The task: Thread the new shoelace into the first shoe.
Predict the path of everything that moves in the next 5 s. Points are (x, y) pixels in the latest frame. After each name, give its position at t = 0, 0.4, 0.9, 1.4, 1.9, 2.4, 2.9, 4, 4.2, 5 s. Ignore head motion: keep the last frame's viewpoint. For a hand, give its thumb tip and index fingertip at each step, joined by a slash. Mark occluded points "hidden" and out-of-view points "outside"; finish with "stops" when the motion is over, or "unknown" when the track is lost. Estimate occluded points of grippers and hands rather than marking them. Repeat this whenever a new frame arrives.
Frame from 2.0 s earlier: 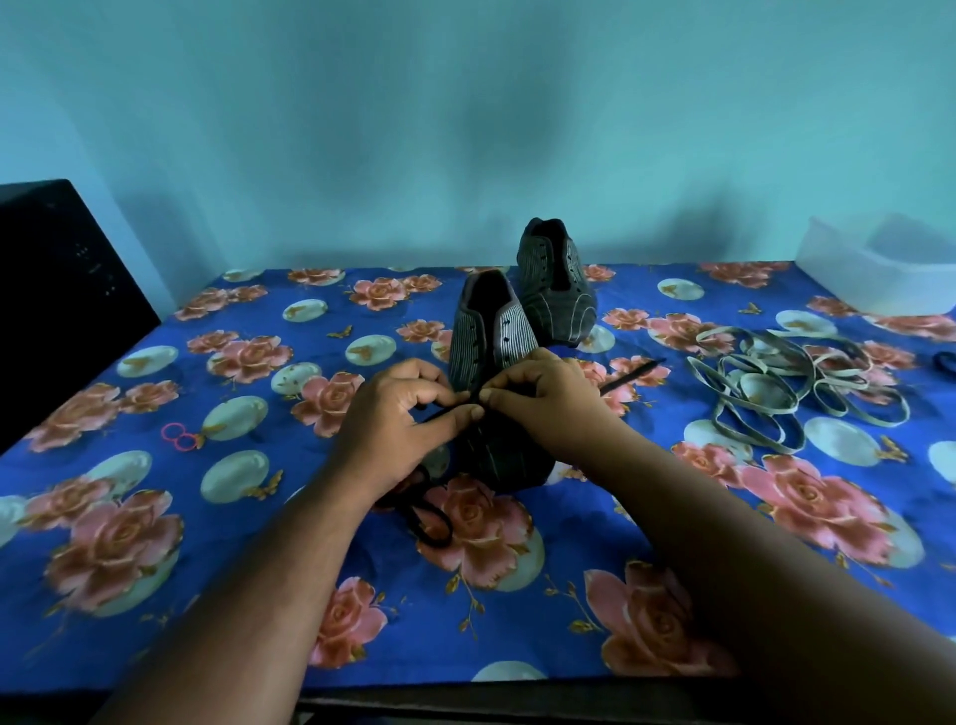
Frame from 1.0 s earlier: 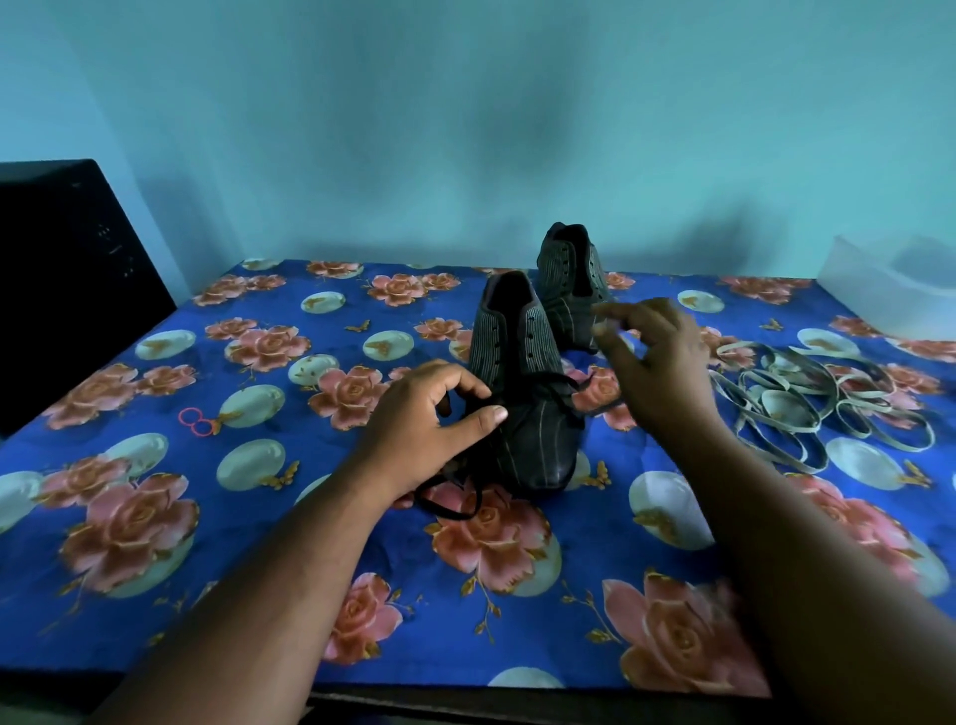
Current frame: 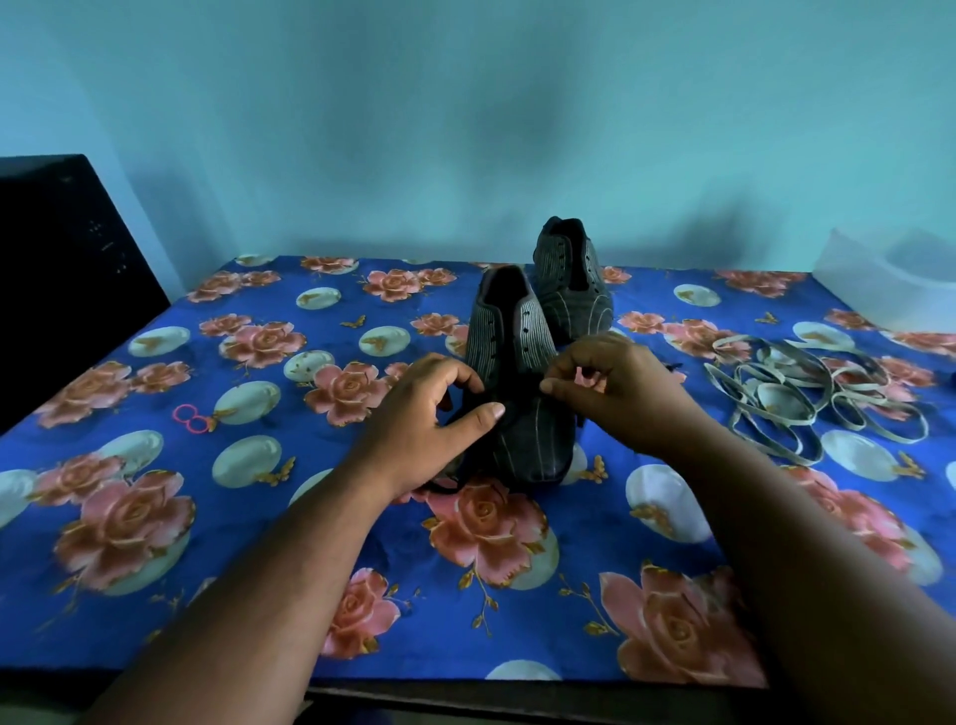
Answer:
black shoelace: (535, 383) (557, 373) (530, 376) (551, 375) (551, 360) (528, 385) (542, 375) (542, 340) (538, 386) (576, 118)
left hand: (497, 408)/(478, 395) (497, 407)/(479, 396) (501, 408)/(481, 396) (507, 420)/(482, 395) (511, 426)/(484, 393) (502, 388)/(502, 375) (508, 391)/(506, 373) (532, 361)/(524, 382) (491, 339)/(501, 372) outside/(551, 17)
right hand: (540, 388)/(553, 387) (598, 353)/(599, 349) (541, 368)/(545, 374) (574, 335)/(580, 339) (609, 330)/(601, 336) (548, 392)/(563, 391) (561, 367)/(575, 368) (571, 311)/(561, 297) (535, 406)/(575, 398) outside

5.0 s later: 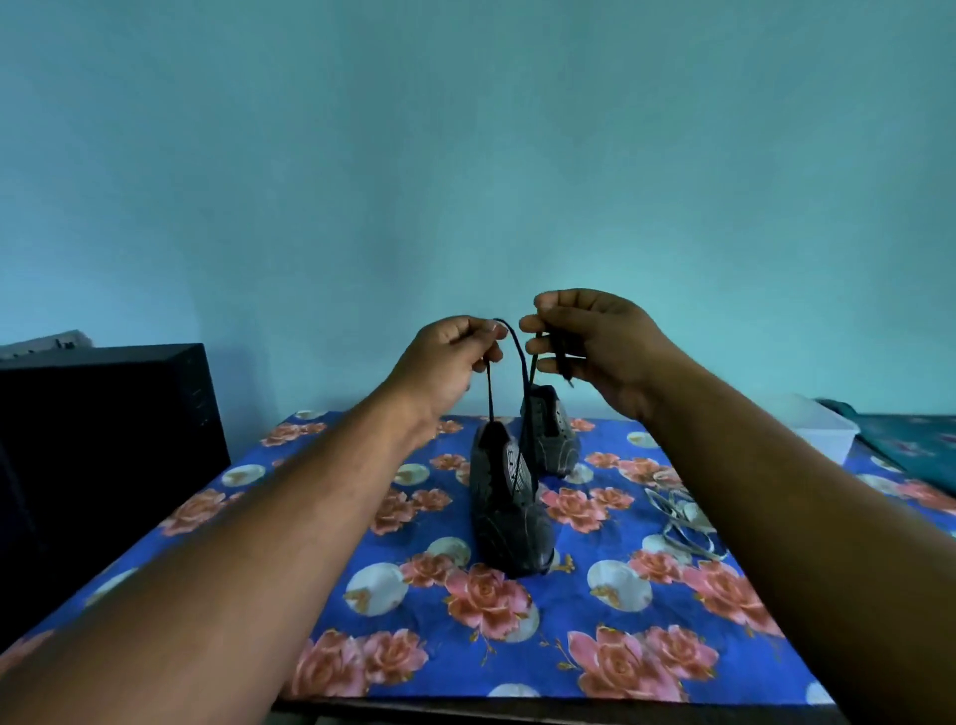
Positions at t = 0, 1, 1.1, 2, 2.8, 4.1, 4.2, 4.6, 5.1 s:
black shoelace: (521, 366) (478, 524) (473, 528) (493, 504) (533, 500) (527, 493) (526, 495) (546, 461) (550, 459)
left hand: (492, 325)/(509, 336) (422, 495)/(408, 471) (452, 503)/(432, 476) (493, 505)/(491, 489) (505, 517)/(495, 495) (504, 518)/(493, 497) (504, 519)/(493, 497) (504, 522)/(492, 497) (476, 481)/(446, 509)
right hand: (543, 311)/(536, 308) (536, 468)/(548, 425) (522, 485)/(538, 448) (502, 503)/(508, 504) (550, 511)/(549, 509) (538, 490)/(530, 478) (537, 494)/(537, 493) (582, 409)/(577, 419) (585, 413)/(582, 414)

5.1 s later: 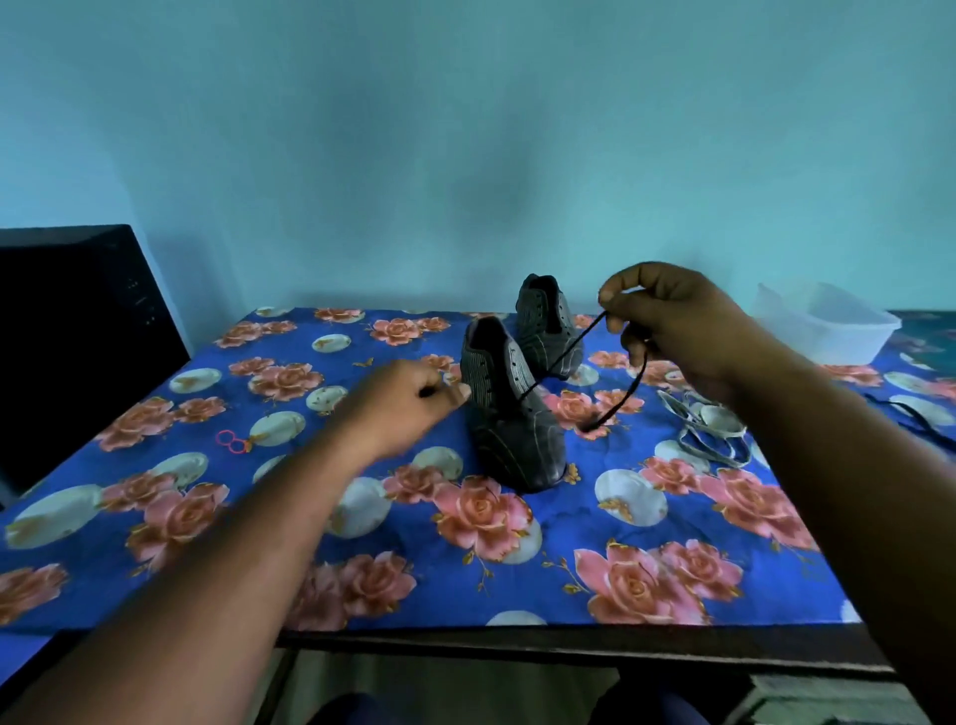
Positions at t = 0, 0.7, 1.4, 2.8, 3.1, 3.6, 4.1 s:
black shoelace: (560, 359) (565, 192) (583, 36) (510, 415) stops
left hand: (467, 386)/(431, 419) outside/(489, 5) outside (503, 409)/(485, 421) (481, 409)/(475, 418) (507, 407)/(504, 408) (500, 404)/(495, 411)
right hand: (608, 301)/(605, 302) outside outside (520, 408)/(538, 406) (539, 394)/(551, 405) (520, 410)/(514, 406) (519, 407)/(515, 405)

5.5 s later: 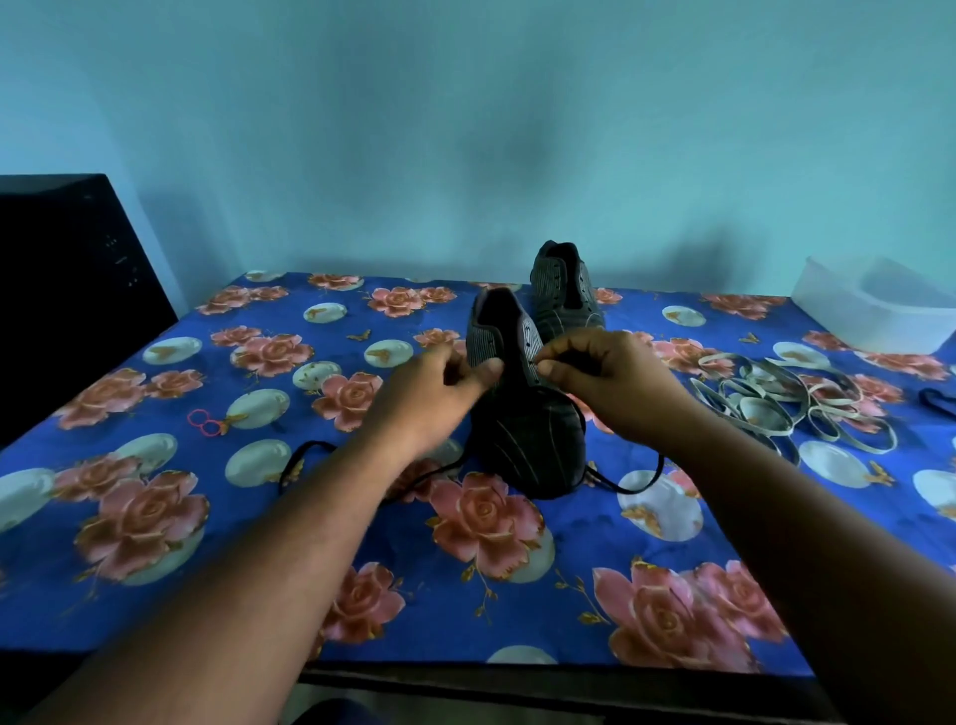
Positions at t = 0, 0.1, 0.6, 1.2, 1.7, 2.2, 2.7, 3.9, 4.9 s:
black shoelace: (526, 381) (531, 375) (513, 351) (526, 381) (503, 387) (500, 385) (478, 379) (466, 393) (479, 381)
left hand: (501, 355)/(469, 381) (530, 363)/(485, 363) (486, 350)/(476, 356) (503, 369)/(485, 354) (482, 383)/(482, 355) (488, 385)/(492, 375) (443, 358)/(449, 360) (445, 348)/(432, 338) (471, 360)/(465, 357)
right hand: (542, 366)/(540, 367) (527, 368)/(530, 366) (523, 331)/(523, 354) (539, 385)/(533, 376) (517, 384)/(518, 391) (505, 382)/(509, 385) (541, 370)/(548, 353) (544, 370)/(551, 355) (527, 374)/(522, 367)

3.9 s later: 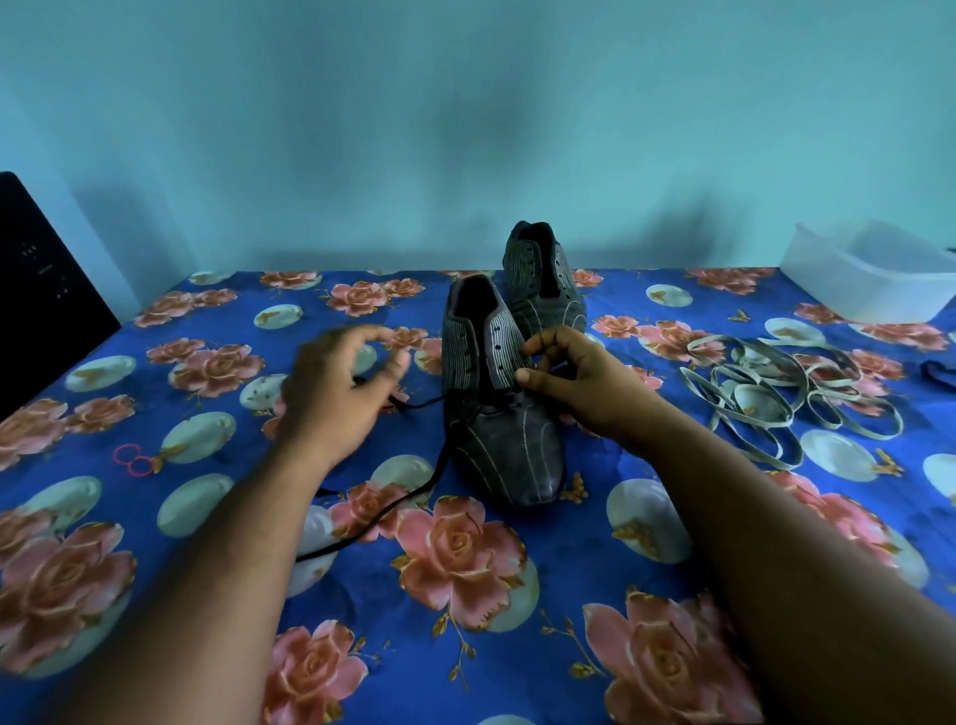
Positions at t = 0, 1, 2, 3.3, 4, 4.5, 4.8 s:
black shoelace: (433, 402) (446, 390) (467, 397) (425, 392) (397, 421) (497, 359) (496, 360)
left hand: (405, 355)/(392, 343) (435, 368)/(430, 363) (464, 391)/(457, 404) (394, 383)/(398, 385) (343, 455)/(339, 460) (500, 344)/(499, 329) (487, 357)/(494, 340)
right hand: (519, 372)/(526, 353) (499, 379)/(493, 372) (475, 391)/(479, 398) (494, 362)/(490, 368) (533, 331)/(526, 336) (526, 382)/(489, 365) (522, 374)/(495, 364)

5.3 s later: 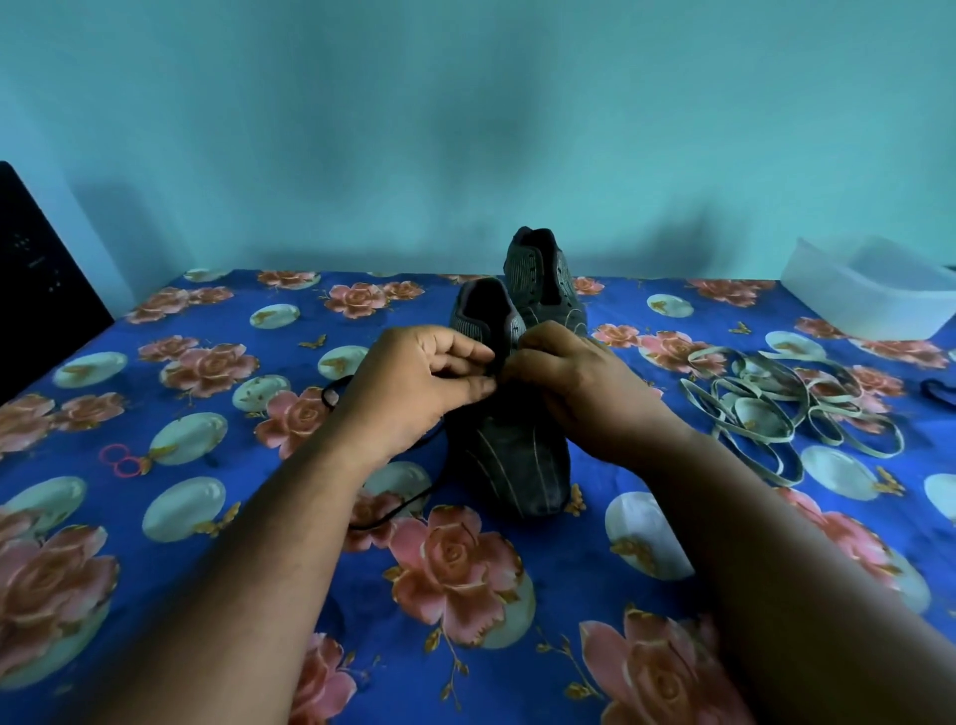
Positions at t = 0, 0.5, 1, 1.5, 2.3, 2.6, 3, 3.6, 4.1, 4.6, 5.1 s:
black shoelace: (496, 377) (504, 383) (521, 385) (530, 370) (526, 380) (581, 359) (526, 387) (545, 372) (525, 385) (518, 383) (511, 390)
left hand: (494, 387)/(491, 360) (507, 387)/(506, 385) (502, 389)/(504, 390) (505, 391)/(504, 384) (463, 381)/(443, 378) (466, 381)/(445, 377) (468, 382)/(450, 388) (468, 378)/(446, 391) (496, 396)/(498, 399) (509, 394)/(504, 414) (501, 394)/(509, 411)
right hand: (526, 375)/(497, 367) (533, 371)/(510, 365) (540, 368)/(521, 359) (553, 363)/(548, 368) (550, 375)/(556, 384) (668, 329)/(668, 339) (536, 389)/(535, 387) (584, 354)/(584, 334) (537, 379)/(533, 376) (537, 372)/(526, 362) (522, 383)/(526, 385)

